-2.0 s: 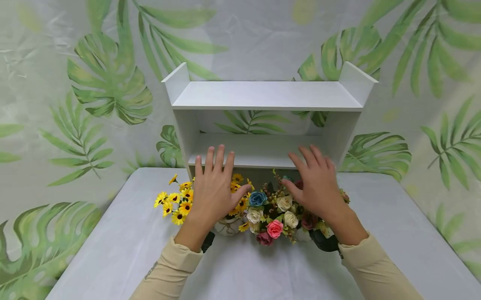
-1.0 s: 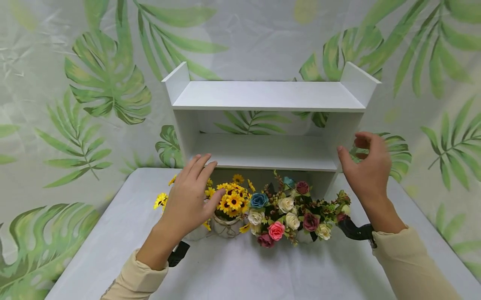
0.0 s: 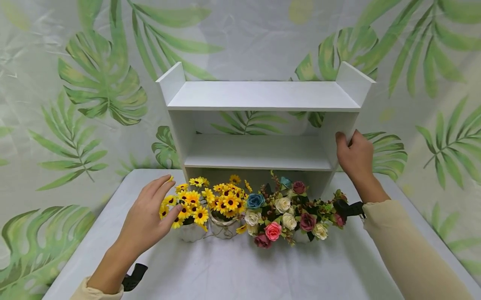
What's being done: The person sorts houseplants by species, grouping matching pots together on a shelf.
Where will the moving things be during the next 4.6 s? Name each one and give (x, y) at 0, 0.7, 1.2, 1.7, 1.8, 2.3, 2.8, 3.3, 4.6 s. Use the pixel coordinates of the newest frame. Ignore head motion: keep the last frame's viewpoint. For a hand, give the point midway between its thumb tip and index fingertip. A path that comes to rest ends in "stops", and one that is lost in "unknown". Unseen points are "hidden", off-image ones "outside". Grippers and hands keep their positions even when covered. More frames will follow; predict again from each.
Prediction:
sunflowers in ribbed white pot: (188, 212) (188, 212) (188, 212) (186, 211) (187, 210) (185, 209) (156, 181) (132, 123) (208, 43)
left hand: (181, 194) (187, 236) (182, 231) (201, 218) (202, 218) (200, 214) (171, 187) (150, 131) (216, 57)

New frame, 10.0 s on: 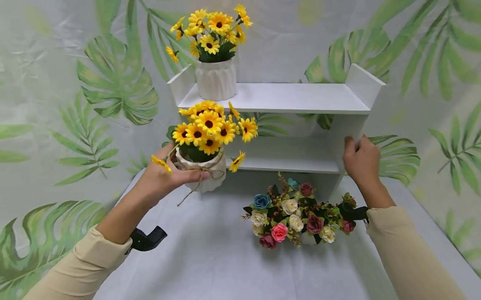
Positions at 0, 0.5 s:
sunflowers in white pot with twine bow: (204, 148) (233, 84)
left hand: (208, 156) (243, 98)

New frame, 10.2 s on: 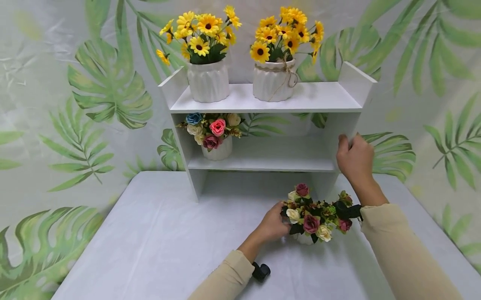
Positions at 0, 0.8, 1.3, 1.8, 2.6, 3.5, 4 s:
pot of mauve and cream roses: (313, 217) (313, 217) (296, 210) (278, 203) (278, 166) (280, 137) (277, 135)
left hand: (294, 215) (311, 220) unknown

